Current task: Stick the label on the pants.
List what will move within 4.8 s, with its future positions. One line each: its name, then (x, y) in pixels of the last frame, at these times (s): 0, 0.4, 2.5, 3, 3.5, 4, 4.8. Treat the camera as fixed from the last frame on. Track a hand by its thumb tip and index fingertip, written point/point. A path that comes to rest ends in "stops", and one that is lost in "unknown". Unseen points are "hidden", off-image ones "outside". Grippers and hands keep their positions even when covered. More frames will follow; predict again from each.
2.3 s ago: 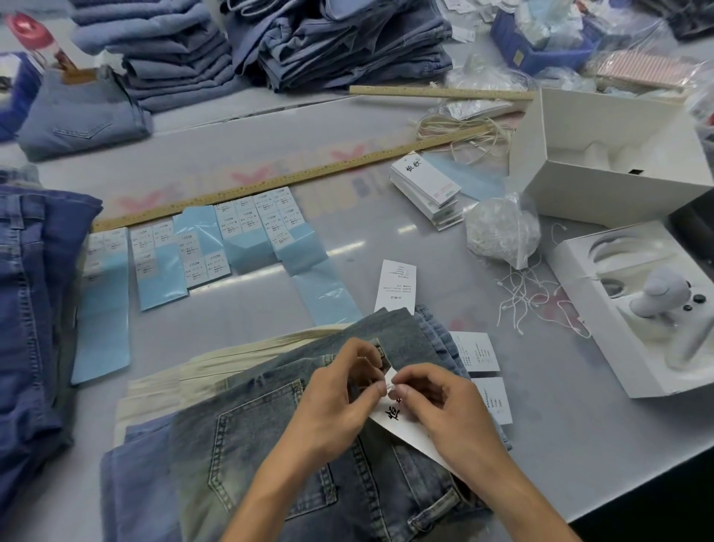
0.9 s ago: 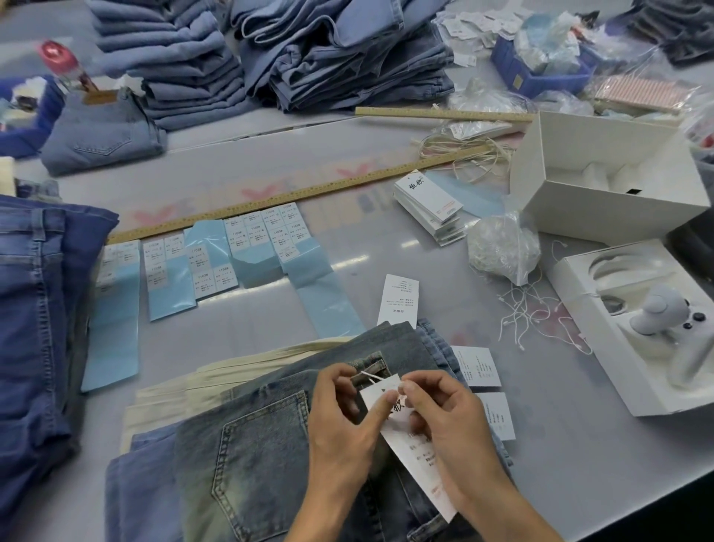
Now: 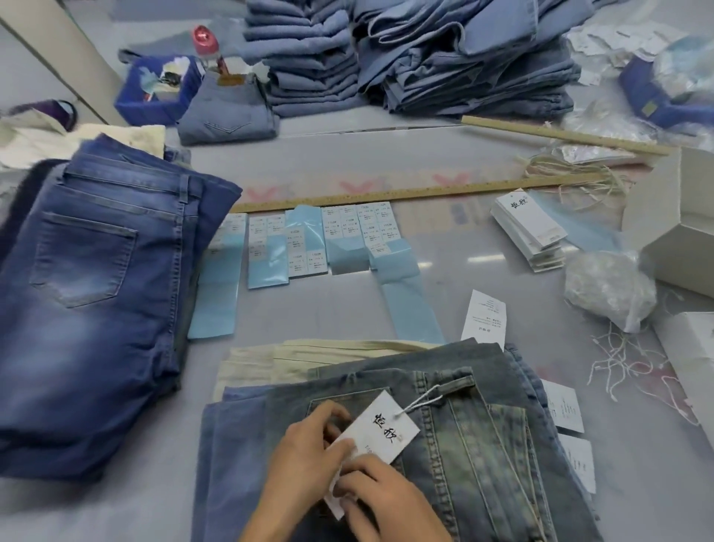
dark blue jeans: (95, 302) (95, 302) hidden (302, 378) (381, 454) (376, 468) (368, 437)
left hand: (350, 446)/(353, 420) (236, 404)/(217, 393) unknown
right hand: (340, 500)/(324, 481) (317, 446)/(324, 438) unknown

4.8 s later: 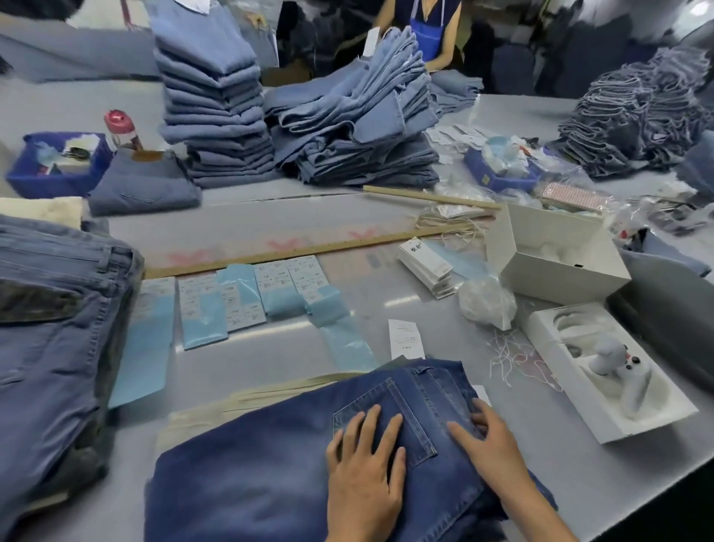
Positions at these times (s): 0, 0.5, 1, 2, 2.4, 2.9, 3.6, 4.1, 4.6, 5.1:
dark blue jeans: (329, 458) (342, 458) (358, 459) (365, 466) (371, 468) (371, 472) (357, 468) (354, 460) (345, 468) (336, 473)
left hand: (399, 456)/(394, 424) (381, 379)/(370, 351) (413, 382)/(408, 393) (402, 405)/(408, 421) (427, 406)/(424, 423) (418, 407)/(412, 425) (409, 407)/(411, 437) (416, 404)/(411, 427) (425, 411)/(418, 436) (452, 312)/(448, 316)
right hand: (446, 425)/(465, 402) (442, 491)/(438, 462) (494, 496)/(492, 457) (478, 511)/(472, 509) (457, 465)/(451, 451) (441, 448)/(443, 427) (444, 460)/(441, 464) (474, 459)/(472, 457) (466, 478)/(469, 484) (496, 409)/(487, 386)

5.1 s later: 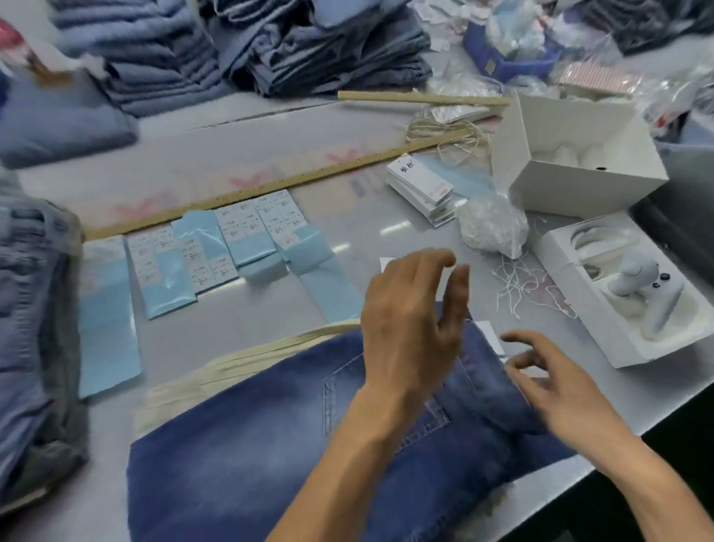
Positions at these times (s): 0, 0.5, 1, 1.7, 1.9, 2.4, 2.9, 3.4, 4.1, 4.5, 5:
dark blue jeans: (329, 441) (381, 375) stops
small white sticker label: hidden hidden (249, 224) (249, 224) hidden hidden hidden hidden hidden (255, 228) (190, 194)
left hand: (455, 262)/(449, 264) (371, 384)/(376, 352) (214, 290)/(214, 276) (227, 253)/(228, 235) (252, 227)/(251, 222) (259, 227)/(254, 231) (254, 221)/(256, 223) (257, 221)/(256, 222) (265, 228)/(258, 229) (258, 224)/(258, 226) (179, 192)/(183, 192)
right hand: (509, 361)/(499, 338) (432, 357)/(429, 319) (293, 272)/(279, 262) (267, 267)/(254, 260) (269, 268)/(254, 249) (270, 276)/(260, 255) stops

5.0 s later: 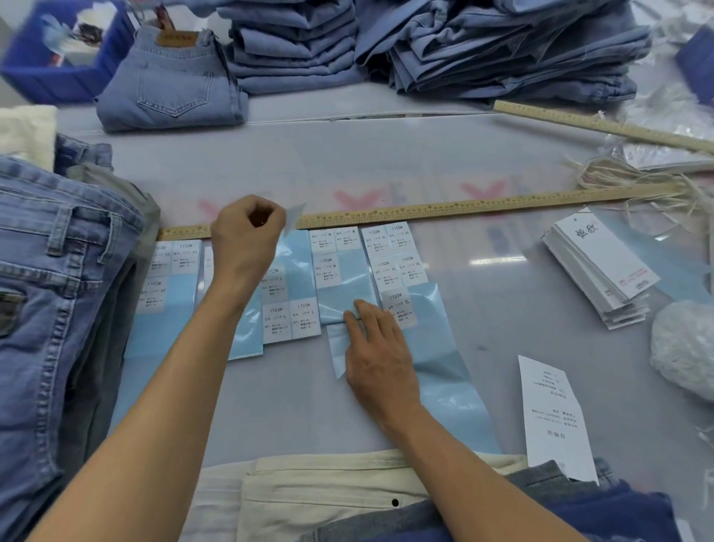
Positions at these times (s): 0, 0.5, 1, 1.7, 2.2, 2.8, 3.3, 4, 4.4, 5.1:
white hang tag: (608, 253) (608, 253) (608, 253) (608, 253) (616, 243) (641, 239) outside outside outside outside
small white sticker label: (292, 218) (279, 342) (624, 487) outside (698, 470) (693, 474) outside outside outside outside
left hand: (279, 213)/(285, 214) (274, 373)/(270, 355) (539, 518)/(583, 499) (654, 336)/(647, 308) (647, 282)/(630, 270) (667, 260)/(647, 263) outside outside outside outside
right hand: (365, 342)/(355, 312) (359, 358)/(350, 357) (640, 526)/outside outside (691, 482)/(693, 491) (685, 488)/(691, 493) outside outside outside outside

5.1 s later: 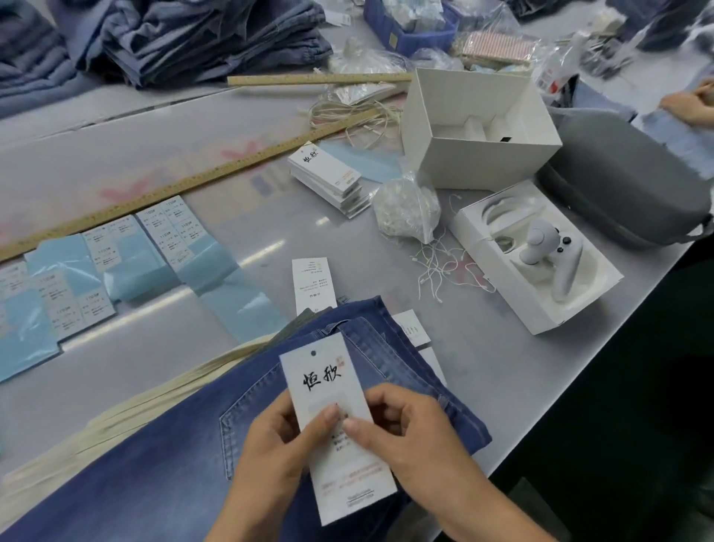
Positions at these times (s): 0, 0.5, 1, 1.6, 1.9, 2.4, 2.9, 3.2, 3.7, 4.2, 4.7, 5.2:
white hang tag: (337, 429) (335, 406) (338, 433) (334, 469) (334, 480) (331, 498) (366, 413) (385, 368) (412, 303) (425, 360) (406, 346) (408, 349)
small white sticker label: (336, 426) (335, 409) (339, 434) (343, 458) (343, 460) (336, 485) hidden hidden hidden hidden hidden hidden
white tag string: hidden (422, 279) (406, 289) (326, 371) (311, 379) (307, 407) (384, 340) (397, 316) (376, 321) (352, 323) (331, 321) (328, 325)
left hand: (338, 414)/(333, 385) (327, 364)/(340, 352) (308, 366)/(314, 364) (302, 386)/(302, 386) (305, 391)/(309, 385) (315, 407)/(289, 387) (303, 373)/(362, 319) (345, 309)/(401, 247) (369, 311)/(393, 275) (334, 315)/(332, 318) (327, 318)/(333, 312) (313, 331)/(328, 329)
right hand: (338, 424)/(337, 411) (415, 291)/(418, 300) (408, 283)/(398, 277) (335, 375)/(340, 360) (324, 384)/(321, 372) (314, 411)/(317, 412) (370, 342)/(365, 296) (362, 329)/(374, 264) (379, 322)/(378, 314) (351, 323)/(350, 327) (334, 331)/(332, 327) (329, 329)/(327, 327)

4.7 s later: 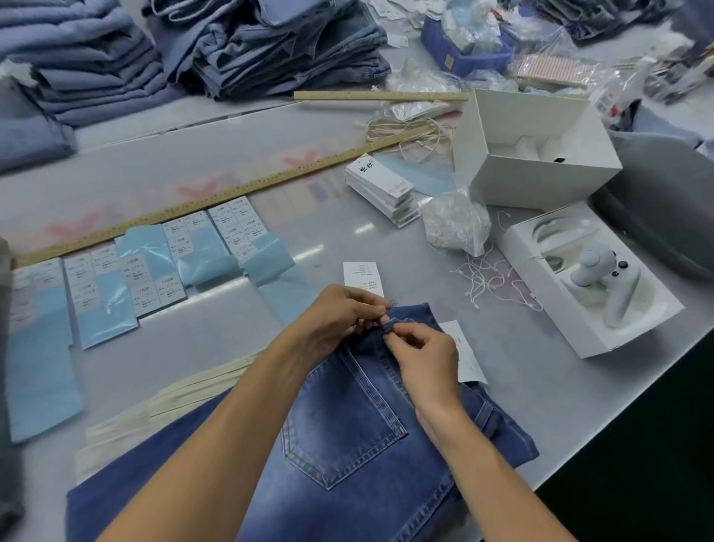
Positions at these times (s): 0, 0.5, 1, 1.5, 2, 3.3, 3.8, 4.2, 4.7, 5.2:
white hang tag: (460, 351) (462, 354) (463, 353) (429, 342) (418, 375) (386, 285) (396, 291) (408, 321) (411, 313) (411, 310)
small white sticker label: hidden hidden hidden hidden (419, 373) (387, 283) (398, 285) hidden hidden hidden
white tag string: (385, 322) (382, 325) (387, 324) (368, 305) (358, 296) (368, 298) (369, 305) (388, 318) stops
left hand: (381, 318)/(387, 314) (367, 329)/(381, 329) (376, 329)/(376, 333) (328, 280)/(333, 281) (336, 264)/(339, 262) (362, 269)/(369, 258) (360, 287)/(367, 281) (379, 313)/(387, 300) (391, 318)/(385, 301) (389, 323)/(385, 303)
right hand: (387, 332)/(385, 328) (382, 329)/(381, 327) (386, 327)/(384, 325) (405, 343)/(422, 302) (427, 313)/(419, 328) (395, 325)/(393, 320) (398, 327)/(394, 323) (406, 316)/(405, 305) (401, 321)/(397, 310) (397, 320)/(393, 311)

